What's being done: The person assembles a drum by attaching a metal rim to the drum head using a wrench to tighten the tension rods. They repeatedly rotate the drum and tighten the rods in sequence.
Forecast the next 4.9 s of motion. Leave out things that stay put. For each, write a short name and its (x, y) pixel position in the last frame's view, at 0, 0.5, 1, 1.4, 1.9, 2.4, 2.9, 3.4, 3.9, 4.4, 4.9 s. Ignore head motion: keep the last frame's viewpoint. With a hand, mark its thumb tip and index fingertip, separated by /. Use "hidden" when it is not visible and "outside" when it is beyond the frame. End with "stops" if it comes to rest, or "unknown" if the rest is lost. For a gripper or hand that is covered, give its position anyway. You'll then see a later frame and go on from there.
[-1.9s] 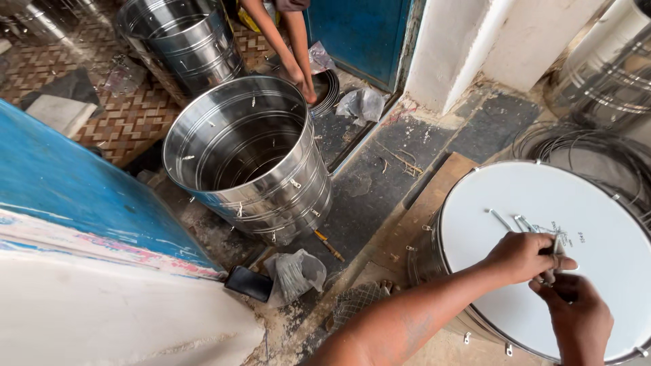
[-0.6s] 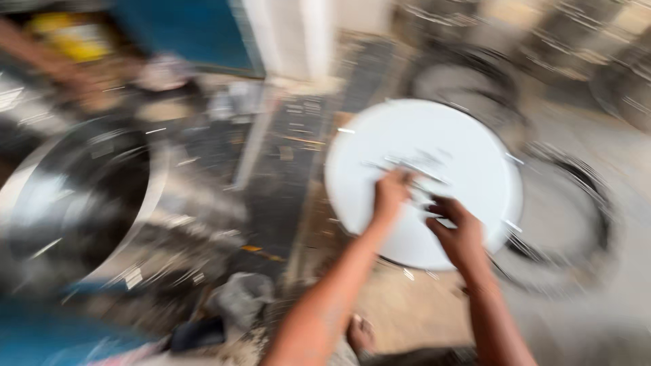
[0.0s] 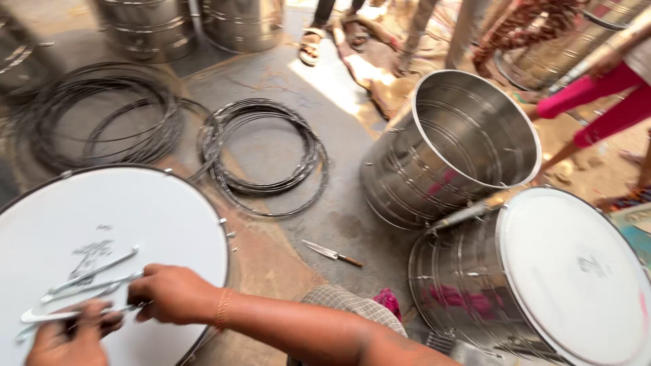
steel drum with white head: (107, 269) (107, 269) (107, 269) (107, 269) (107, 269) (107, 269) (107, 269) (98, 324) (115, 302) (73, 295) (73, 295)
hooked metal tension rod: (76, 314) (69, 319) (60, 325) (52, 330) (48, 349) (58, 351) outside (191, 246) (219, 208) (169, 258) (233, 211)

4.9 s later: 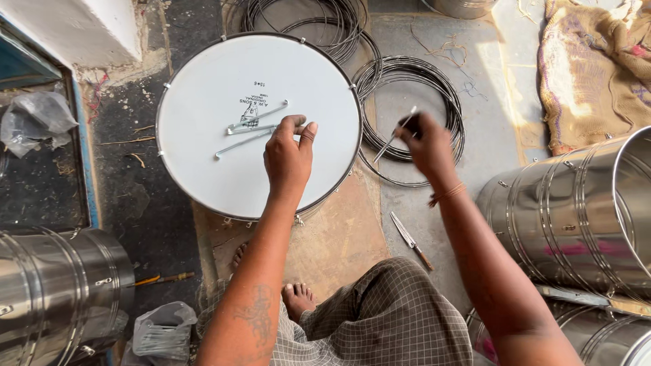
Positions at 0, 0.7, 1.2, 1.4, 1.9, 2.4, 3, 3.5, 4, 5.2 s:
hooked metal tension rod: (394, 136) (363, 153) (358, 159) (356, 160) (353, 158) (356, 167) hidden hidden hidden hidden
left hand: (315, 124)/(303, 121) (320, 126)/(307, 124) (327, 131)/(316, 128) (330, 134)/(319, 129) (352, 156)/(343, 150) (349, 140)/(341, 139) stops
right hand: (394, 130)/(405, 125) (359, 160)/(369, 157) (355, 166)/(361, 158) (353, 167)/(358, 158) (358, 175)/(360, 168) (347, 176)/(351, 173) (341, 168)/(347, 158) (348, 170)/(349, 153) (359, 164)/(362, 142) (368, 156)/(369, 143)

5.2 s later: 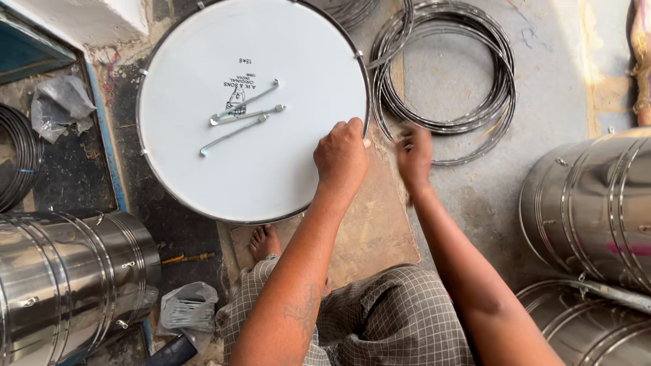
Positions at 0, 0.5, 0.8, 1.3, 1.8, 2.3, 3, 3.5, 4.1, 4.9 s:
steel drum with white head: (253, 110) (253, 110) (253, 110) (253, 110) (253, 110) (253, 110) (253, 110) (307, 147) (289, 137) (304, 121)
hooked metal tension rod: (233, 134) (233, 134) (233, 134) (233, 134) (233, 134) (233, 134) (233, 134) (233, 134) (233, 134) (273, 149)
left hand: (363, 137)/(354, 138) (369, 138)/(366, 138) (376, 147)/(374, 147) (388, 136)/(385, 141) (387, 138)/(381, 139) (398, 132)/(391, 132) (385, 132)/(380, 128) (240, 145)/(228, 138) (235, 186)/(220, 180) (280, 159)/(266, 152)
right hand: (388, 145)/(389, 131) (371, 169)/(377, 161) (367, 171)/(374, 167) (346, 144)/(353, 139) (342, 139)/(348, 131) (350, 133)/(355, 124) (371, 156)/(367, 139) (410, 173)/(428, 156) (378, 143)/(393, 104) (298, 133)/(300, 131)

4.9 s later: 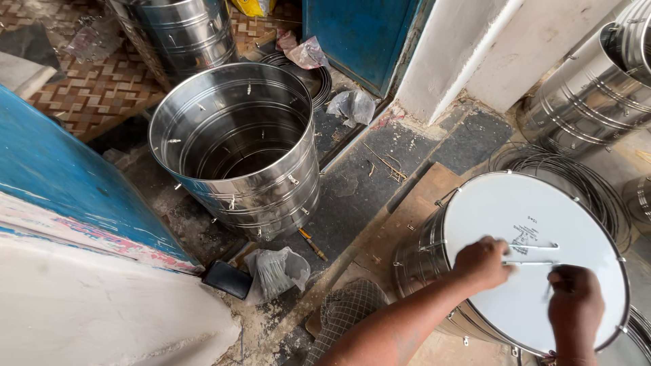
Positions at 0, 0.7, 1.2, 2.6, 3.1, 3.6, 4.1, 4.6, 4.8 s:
hooked metal tension rod: (527, 263) (531, 269) (518, 259) (522, 266) (527, 273) (520, 268) (520, 270) (540, 286) (522, 287)
left hand: (518, 271)/(507, 257) (543, 282)/(528, 275) (529, 268)/(511, 264) (533, 286)/(519, 279) (536, 287)/(518, 279) (532, 284)/(515, 279) (532, 281)/(515, 273) (522, 286)/(516, 283) (489, 252)/(479, 253)
right hand: (550, 274)/(550, 274) (513, 302)/(529, 301) (516, 302)/(524, 292) (499, 297)/(504, 292) (497, 298)/(505, 299) (500, 298)/(503, 297) (493, 298)/(503, 299) (531, 289)/(521, 287) (532, 290)/(520, 290)

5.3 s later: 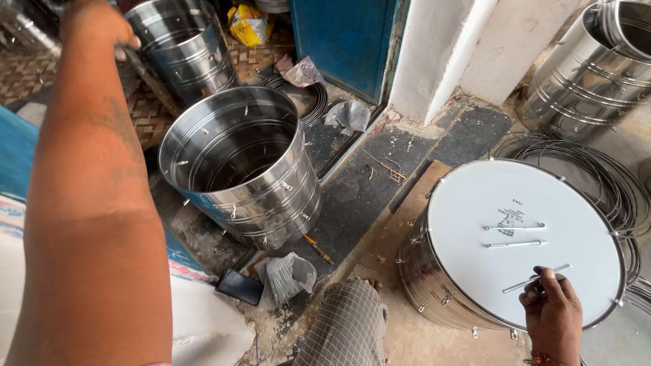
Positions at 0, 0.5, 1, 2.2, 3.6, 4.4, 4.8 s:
steel drum with white head: (519, 251) (519, 251) (519, 251) (487, 222) (498, 214) stops
hooked metal tension rod: (536, 279) (542, 283) (542, 281) hidden (559, 296) (546, 302) (552, 311)
left hand: (133, 44)/(111, 27) (116, 53)/(86, 24) (112, 52)/(96, 48) (415, 206)/(405, 197) (495, 291)/(500, 289) (491, 289)/(492, 289) (544, 313)/(541, 295)
right hand: (550, 272)/(538, 272) (551, 276)/(544, 284) (553, 274)/(548, 283) (570, 288)/(567, 295) (548, 297)/(557, 301) (536, 302)/(543, 300) (550, 330)/(546, 321)

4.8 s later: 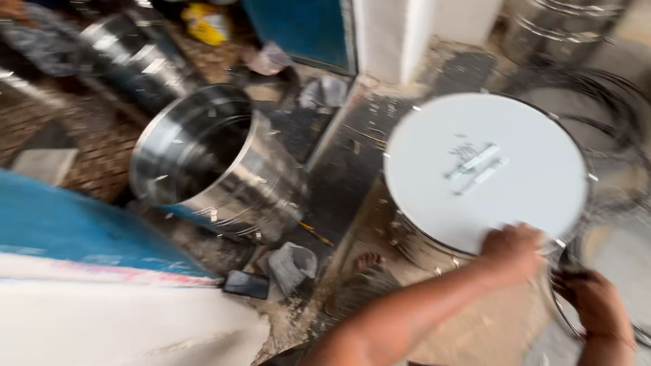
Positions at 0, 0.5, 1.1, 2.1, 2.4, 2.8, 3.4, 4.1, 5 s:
left hand: (542, 257)/(536, 239) (546, 235)/(546, 227) (547, 231)/(544, 227) (530, 230)/(520, 222) (546, 249)/(542, 237) (546, 239)/(532, 228) (539, 242)/(529, 229) (559, 253)/(549, 243) (549, 240)/(538, 231)
right hand: (560, 269)/(555, 261) (548, 255)/(549, 255) (542, 243)/(544, 246) unknown

